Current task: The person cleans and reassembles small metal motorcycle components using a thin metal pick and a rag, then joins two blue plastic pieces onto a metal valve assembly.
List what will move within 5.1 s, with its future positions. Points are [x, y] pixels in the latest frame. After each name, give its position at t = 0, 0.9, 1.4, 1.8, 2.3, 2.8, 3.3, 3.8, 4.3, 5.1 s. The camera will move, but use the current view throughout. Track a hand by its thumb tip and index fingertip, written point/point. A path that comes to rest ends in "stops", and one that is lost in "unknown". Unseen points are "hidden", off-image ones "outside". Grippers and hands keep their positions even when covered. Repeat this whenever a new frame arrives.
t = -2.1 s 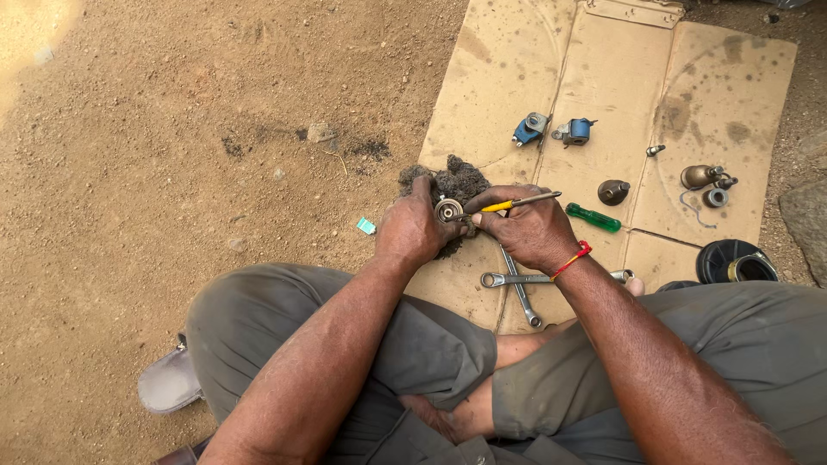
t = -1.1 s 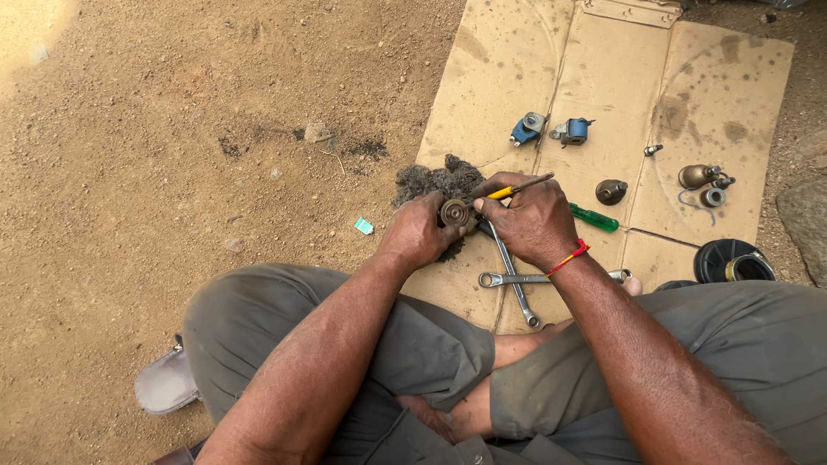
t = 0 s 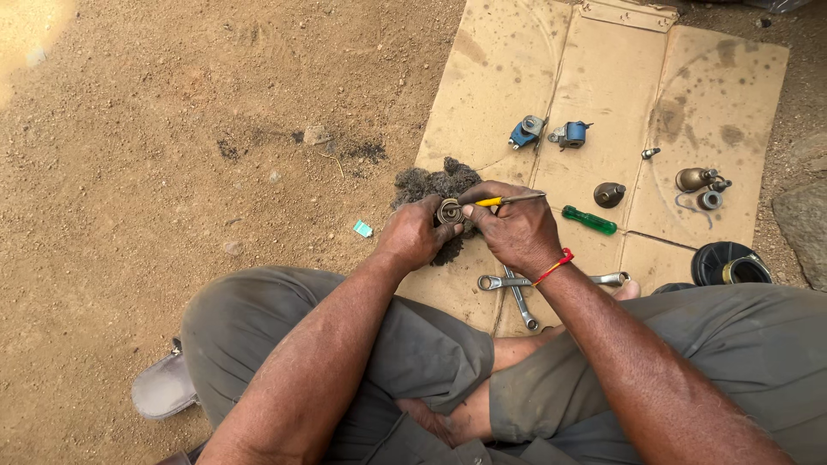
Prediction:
yellow-handled screwdriver pick: [496, 201] [510, 203] [487, 212] [492, 211] [503, 200] [495, 207] [477, 220] [476, 220] [499, 200] [494, 202]
left hand: [463, 227]/[445, 217] [463, 223]/[438, 214] [463, 221]/[440, 195] [462, 219]/[437, 195] [461, 226]/[438, 203] [463, 227]/[437, 205] [460, 222]/[440, 200] [460, 218]/[440, 196] [469, 225]/[446, 200] [464, 233]/[442, 210]

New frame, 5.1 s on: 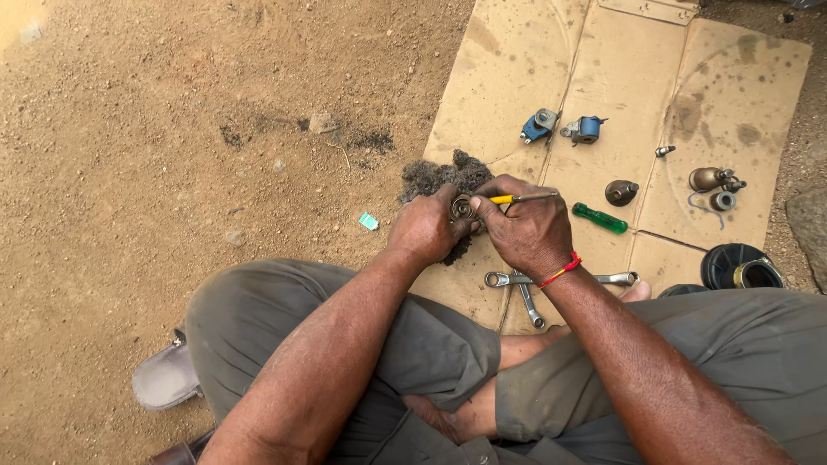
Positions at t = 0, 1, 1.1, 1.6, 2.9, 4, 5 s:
yellow-handled screwdriver pick: [508, 199] [511, 193] [510, 193] [505, 200] [518, 185] [536, 195] [518, 196]
right hand: [472, 200]/[480, 197] [478, 200]/[484, 202] [476, 195]/[481, 193] [476, 205]/[480, 202] [486, 188]/[489, 183] [503, 187]/[501, 196] [483, 204]/[475, 198]

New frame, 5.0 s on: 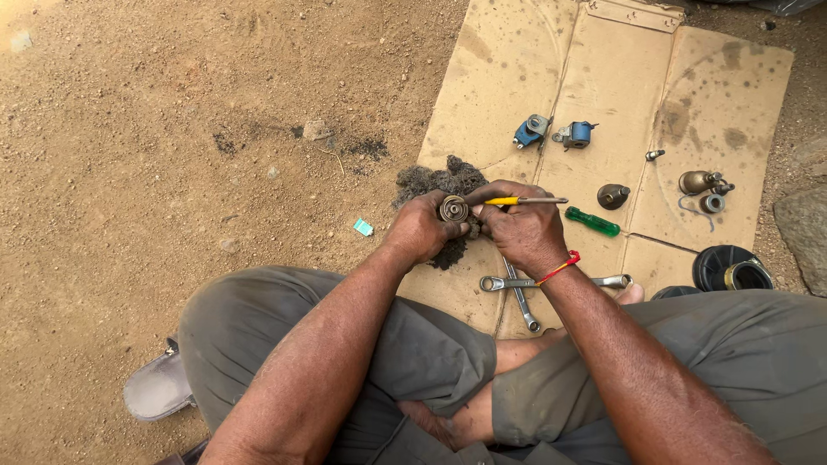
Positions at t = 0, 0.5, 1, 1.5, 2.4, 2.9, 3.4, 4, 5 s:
yellow-handled screwdriver pick: [510, 200] [493, 209] [498, 204] [508, 200] [592, 172] [534, 181] [522, 192] [530, 183] [531, 181]
round metal valve part: [454, 209] [452, 213] [455, 214] [458, 215] [450, 180] [448, 188] stops
left hand: [470, 228]/[454, 209] [469, 232]/[453, 214] [470, 235]/[458, 215] [463, 238]/[455, 212] [428, 174]/[455, 170] [429, 172]/[457, 179] [428, 173]/[453, 180] [429, 178]/[454, 187] [432, 179]/[457, 184]
right hand: [476, 209]/[468, 203] [477, 211]/[463, 208] [481, 214]/[469, 208] [475, 214]/[471, 204] [529, 181]/[545, 170] [482, 188]/[495, 182] [474, 198]/[483, 194] [472, 192]/[474, 188] [479, 183]/[484, 184]

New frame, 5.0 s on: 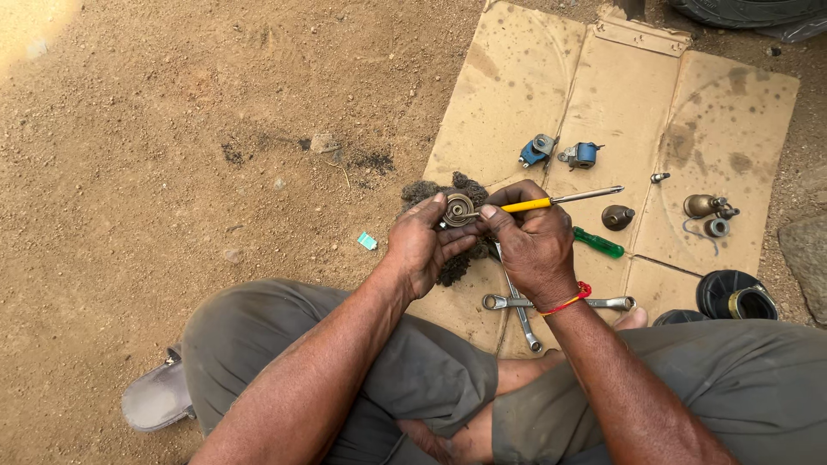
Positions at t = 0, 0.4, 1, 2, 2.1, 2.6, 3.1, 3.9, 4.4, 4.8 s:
yellow-handled screwdriver pick: [536, 204] [529, 210] [579, 183] [486, 221] [491, 218] [495, 217] [470, 240] [529, 183] [507, 219] [503, 218]
round metal valve part: [456, 211] [452, 213] [422, 187] [439, 218] [445, 229] [445, 244] stops
dark cotton waste rag: [465, 192] [465, 192] [465, 192] [465, 192] [465, 192] [457, 219] stops
left hand: [437, 197]/[462, 202] [433, 197]/[457, 206] [399, 178]/[418, 172] [418, 207]/[439, 210] [427, 218]/[445, 220] [435, 226]/[451, 234] [434, 228]/[450, 238] [445, 234]/[450, 239] [448, 230]/[449, 239] [447, 228]/[450, 236]
right hand: [485, 205]/[490, 205] [477, 214]/[482, 214] [546, 185]/[543, 178] [472, 229]/[476, 217] [473, 227]/[477, 220] [473, 228]/[476, 222] [468, 248]/[460, 231] [510, 182]/[499, 198] [515, 190]/[515, 194] [511, 192]/[508, 195]

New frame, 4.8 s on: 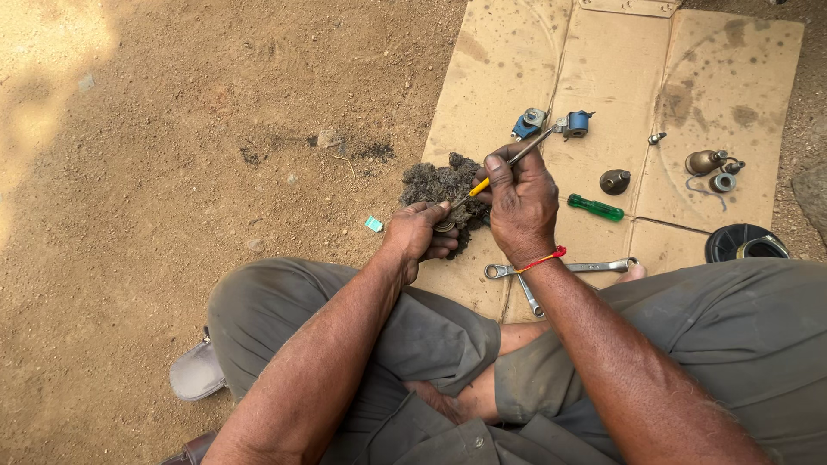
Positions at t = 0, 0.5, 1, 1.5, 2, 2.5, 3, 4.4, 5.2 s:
yellow-handled screwdriver pick: [486, 182] [511, 191] [483, 211] [489, 200] [490, 205] [492, 200] [521, 175] [491, 201] [497, 194]
left hand: [444, 202]/[449, 212] [428, 197]/[446, 205] [431, 201]/[441, 211] [436, 200]/[443, 206] [427, 195]/[437, 199] [431, 198]/[439, 203] stops
right hand: [490, 156]/[489, 161] [467, 200]/[469, 199] [447, 217]/[443, 212] [461, 205]/[464, 203] [451, 215]/[449, 212] [458, 206]/[456, 200] [475, 178]/[473, 179] [457, 205]/[456, 200] [462, 201]/[462, 198]

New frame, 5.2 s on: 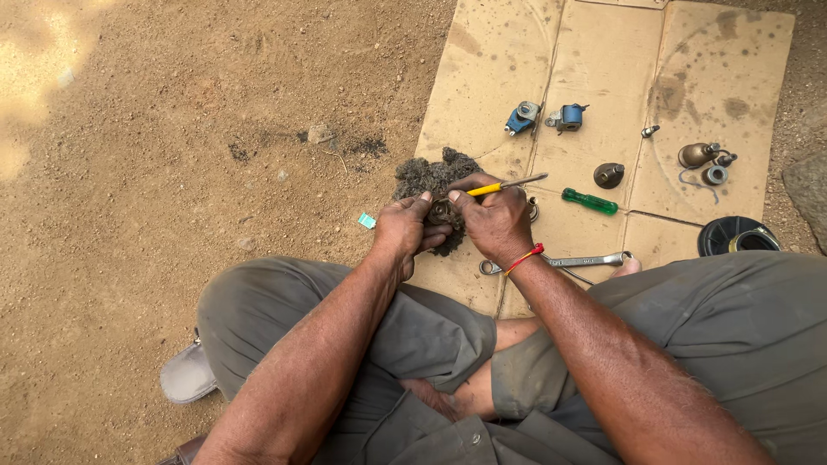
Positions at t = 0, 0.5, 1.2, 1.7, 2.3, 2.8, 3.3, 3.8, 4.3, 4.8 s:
yellow-handled screwdriver pick: [491, 189] [496, 179] [502, 175] [504, 177] [486, 193] [495, 183] [494, 183] [486, 192] [486, 194] [512, 184]
left hand: [425, 196]/[432, 201] [425, 198]/[431, 203] [425, 198]/[432, 204] [426, 198]/[433, 203] [425, 197]/[433, 203] [434, 208]/[430, 199] [439, 217]/[434, 197] [430, 208]/[433, 199] [425, 196]/[427, 193] [426, 189]/[438, 191]
right hand: [456, 197]/[456, 193] [465, 202]/[467, 204] [466, 196]/[466, 195] [470, 194]/[473, 195] [452, 207]/[453, 205] [458, 197]/[457, 196] [457, 197]/[456, 196] [452, 203]/[453, 200] [451, 201]/[456, 202] [467, 185]/[466, 181]

